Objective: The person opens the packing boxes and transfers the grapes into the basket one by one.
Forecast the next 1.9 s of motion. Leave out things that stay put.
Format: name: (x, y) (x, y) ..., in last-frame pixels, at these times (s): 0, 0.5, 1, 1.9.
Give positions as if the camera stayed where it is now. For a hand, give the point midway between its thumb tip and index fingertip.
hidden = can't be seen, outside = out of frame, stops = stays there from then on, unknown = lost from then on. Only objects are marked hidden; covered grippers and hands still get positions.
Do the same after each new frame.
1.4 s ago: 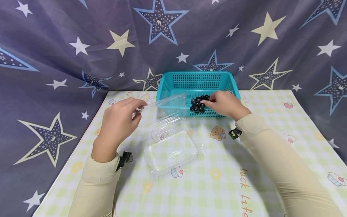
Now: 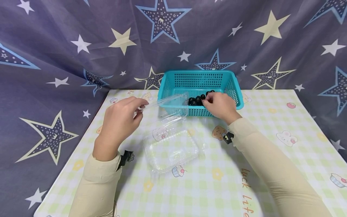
right hand: (201, 104) (192, 106) (190, 109) (190, 103)

